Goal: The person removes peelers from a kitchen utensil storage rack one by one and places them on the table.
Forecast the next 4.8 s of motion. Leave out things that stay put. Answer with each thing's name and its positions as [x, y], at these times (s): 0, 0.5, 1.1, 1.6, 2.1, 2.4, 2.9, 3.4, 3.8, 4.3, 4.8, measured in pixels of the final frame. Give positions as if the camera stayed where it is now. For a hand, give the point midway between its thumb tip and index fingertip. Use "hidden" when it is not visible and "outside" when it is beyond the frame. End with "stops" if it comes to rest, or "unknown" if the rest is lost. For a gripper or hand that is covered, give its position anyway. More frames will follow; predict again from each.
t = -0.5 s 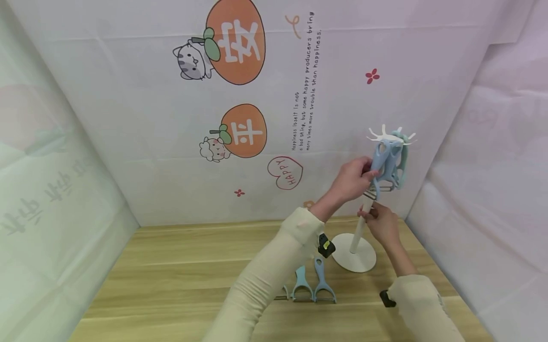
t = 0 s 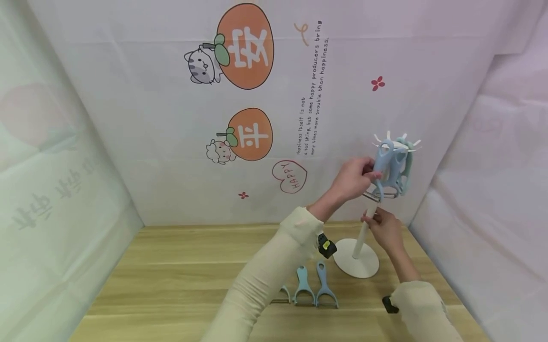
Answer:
periwinkle blue peeler: [381, 172] [361, 178] [335, 194] [312, 210] [293, 227] [286, 235] [274, 251] [258, 261] [250, 269] [248, 275] [247, 276]
left hand: [386, 174] [369, 182] [344, 198] [322, 213] [303, 231] [297, 240] [285, 256] [270, 266] [262, 274] [260, 278] [258, 277]

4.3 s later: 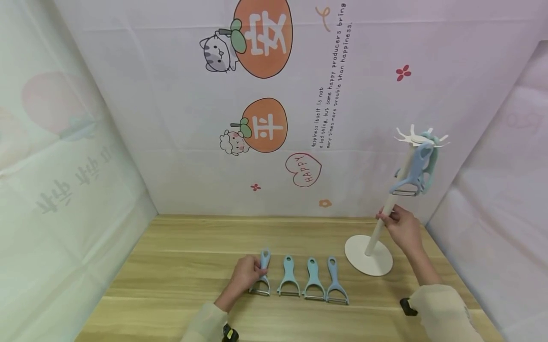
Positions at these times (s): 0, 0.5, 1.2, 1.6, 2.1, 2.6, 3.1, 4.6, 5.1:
periwinkle blue peeler: [263, 272] [263, 273] [276, 281] stops
periwinkle blue peeler: [415, 170] [415, 170] [415, 170] [415, 170] [415, 170] [415, 170] [415, 170] [408, 172] [404, 167]
left hand: [271, 272] [269, 271] [261, 258] [266, 253] [290, 248] [325, 238] [347, 220] [406, 169] [404, 164]

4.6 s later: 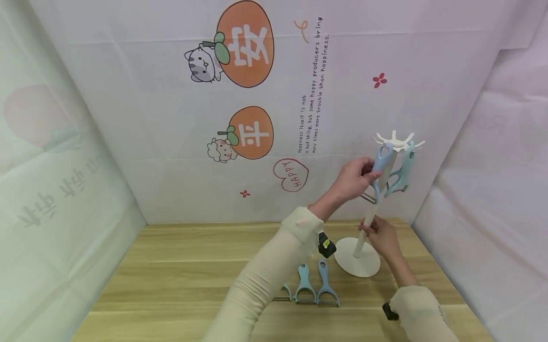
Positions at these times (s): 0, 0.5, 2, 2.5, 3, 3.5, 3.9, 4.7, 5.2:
periwinkle blue peeler: [379, 173] [374, 168] [327, 208] [312, 221] [300, 234] [284, 244] [270, 250] [239, 263] [227, 268]
left hand: [385, 170] [383, 166] [338, 209] [323, 221] [309, 235] [294, 245] [280, 252] [249, 265] [236, 270]

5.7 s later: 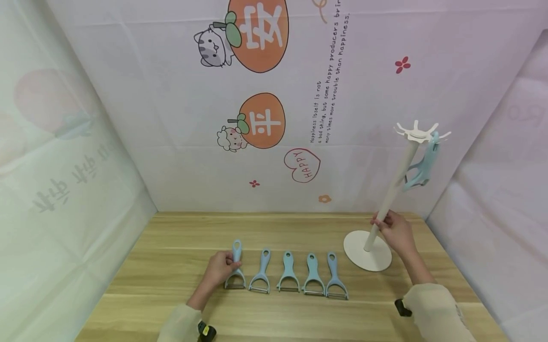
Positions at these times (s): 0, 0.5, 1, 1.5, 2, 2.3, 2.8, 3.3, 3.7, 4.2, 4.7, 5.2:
periwinkle blue peeler: [236, 264] [238, 267] [237, 272] [240, 276] stops
left hand: [244, 264] [243, 267] [242, 265] [240, 263] [243, 251] [256, 247] [289, 239] [337, 222] [371, 203] [415, 167] [428, 169] [428, 168]
right hand: [379, 219] [380, 220] [378, 213] [382, 216] [387, 217] stops

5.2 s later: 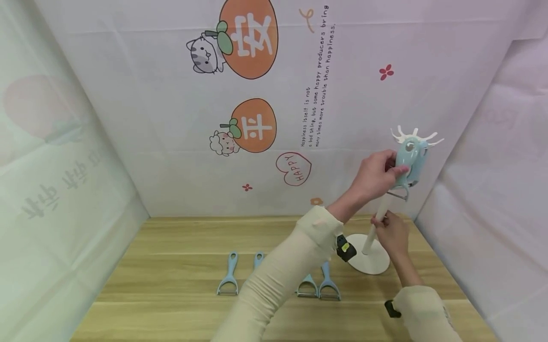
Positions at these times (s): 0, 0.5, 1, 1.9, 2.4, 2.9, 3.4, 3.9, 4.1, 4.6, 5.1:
mint green peeler: [402, 168] [392, 173] [367, 184] [325, 209] [305, 222] [288, 232] [269, 246] [250, 258] [241, 262] [219, 265] [207, 267]
left hand: [411, 169] [400, 173] [376, 186] [334, 209] [314, 222] [298, 234] [279, 245] [259, 257] [249, 260] [226, 263] [214, 267]

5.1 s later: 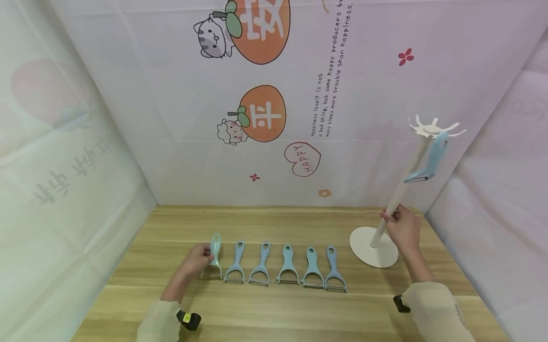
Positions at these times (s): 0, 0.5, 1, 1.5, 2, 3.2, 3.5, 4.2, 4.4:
left hand: [221, 257] [220, 260] [221, 258] [220, 256] [219, 241] [343, 210] [370, 197] [427, 164] [431, 166]

